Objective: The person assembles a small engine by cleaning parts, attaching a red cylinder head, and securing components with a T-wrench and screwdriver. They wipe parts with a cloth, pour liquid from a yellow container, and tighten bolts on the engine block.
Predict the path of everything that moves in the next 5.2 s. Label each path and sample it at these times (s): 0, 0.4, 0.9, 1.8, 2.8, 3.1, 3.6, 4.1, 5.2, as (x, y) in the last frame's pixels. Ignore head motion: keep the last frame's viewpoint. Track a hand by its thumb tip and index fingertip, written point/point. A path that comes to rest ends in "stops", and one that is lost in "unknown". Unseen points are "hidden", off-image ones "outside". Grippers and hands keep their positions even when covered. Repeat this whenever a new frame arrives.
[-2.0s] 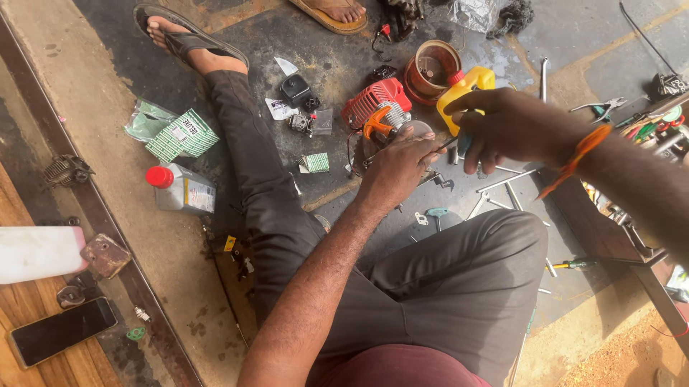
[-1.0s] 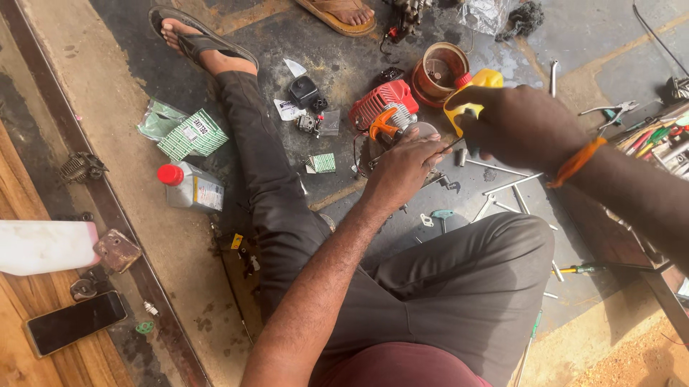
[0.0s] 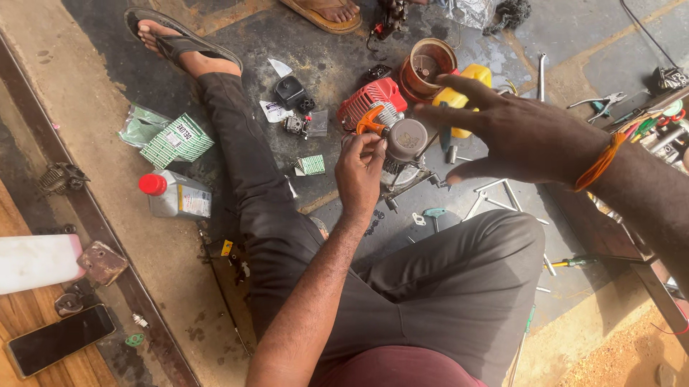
teal-handled T-wrench: (439, 135) (444, 117) (516, 238) (522, 272) hidden hidden hidden hidden hidden
green-handled screwdriver with yellow-sleeved shaft: (568, 262) (568, 262) (568, 262) (559, 268) (435, 86) (420, 86) (418, 87) (411, 90) (409, 90)
left hand: (383, 143)/(378, 140) (383, 143)/(377, 141) (380, 143)/(376, 138) (278, 248)/(242, 245) (394, 131)/(399, 115) (392, 128)/(392, 118) (389, 127)/(388, 119) (389, 128)/(387, 118) (400, 117)/(399, 108)
right hand: (441, 130)/(426, 85) (439, 126)/(446, 92) (516, 229)/(514, 225) (550, 257)/(548, 264) (420, 109)/(420, 95) (405, 110)/(407, 96) (404, 109)/(404, 96) (398, 114)/(406, 103) (392, 112)/(400, 86)

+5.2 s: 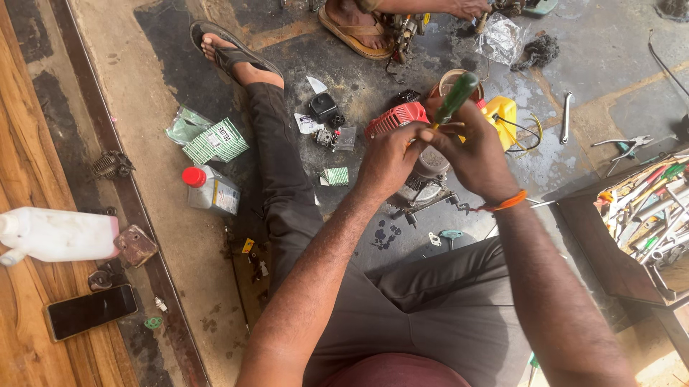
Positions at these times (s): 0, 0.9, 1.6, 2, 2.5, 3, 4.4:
green-handled screwdriver with yellow-sleeved shaft: (441, 116) (440, 117) (443, 122) (451, 117) (447, 124) (447, 122) (442, 144)
left hand: (430, 140)/(429, 131) (430, 139)/(429, 132) (435, 155)/(427, 117) (442, 138)/(441, 124) (443, 142)/(440, 135) (446, 170)/(434, 131) (447, 186)/(429, 139)
right hand: (424, 135)/(432, 112) (431, 138)/(435, 114) (444, 115)/(456, 87) (451, 110)/(452, 75) (457, 110)/(460, 86) (465, 108)/(461, 85) (466, 144)/(470, 140)

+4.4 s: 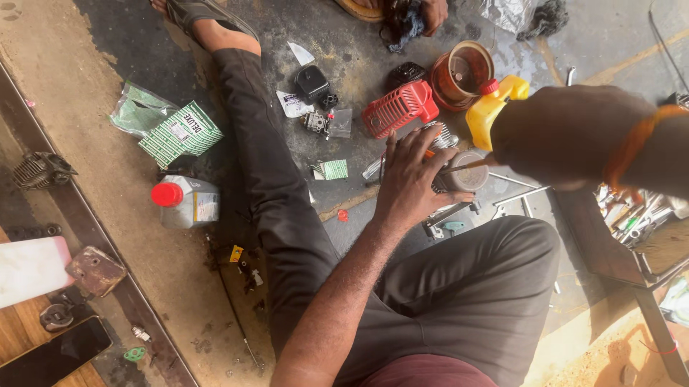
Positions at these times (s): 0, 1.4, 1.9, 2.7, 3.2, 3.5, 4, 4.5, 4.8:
green-handled screwdriver with yellow-sleeved shaft: (480, 163) (448, 276) (454, 272) (449, 273) (435, 296) (413, 287) (430, 335) (464, 311) (511, 177)
left hand: (472, 200)/(455, 146) (413, 215)/(407, 207) (413, 173)/(409, 162) (408, 174)/(405, 172) (421, 271)/(431, 271) (409, 297)/(410, 278) (426, 345)/(426, 329) (454, 316)/(453, 302) (478, 195)/(479, 173)
right hand: (512, 169)/(513, 161) (456, 298)/(444, 293) (458, 296)/(452, 288) (455, 296)/(451, 287) (446, 313)/(425, 314) (471, 336)/(463, 311) (469, 362)/(462, 330) (482, 340)/(476, 303) (524, 202)/(537, 166)

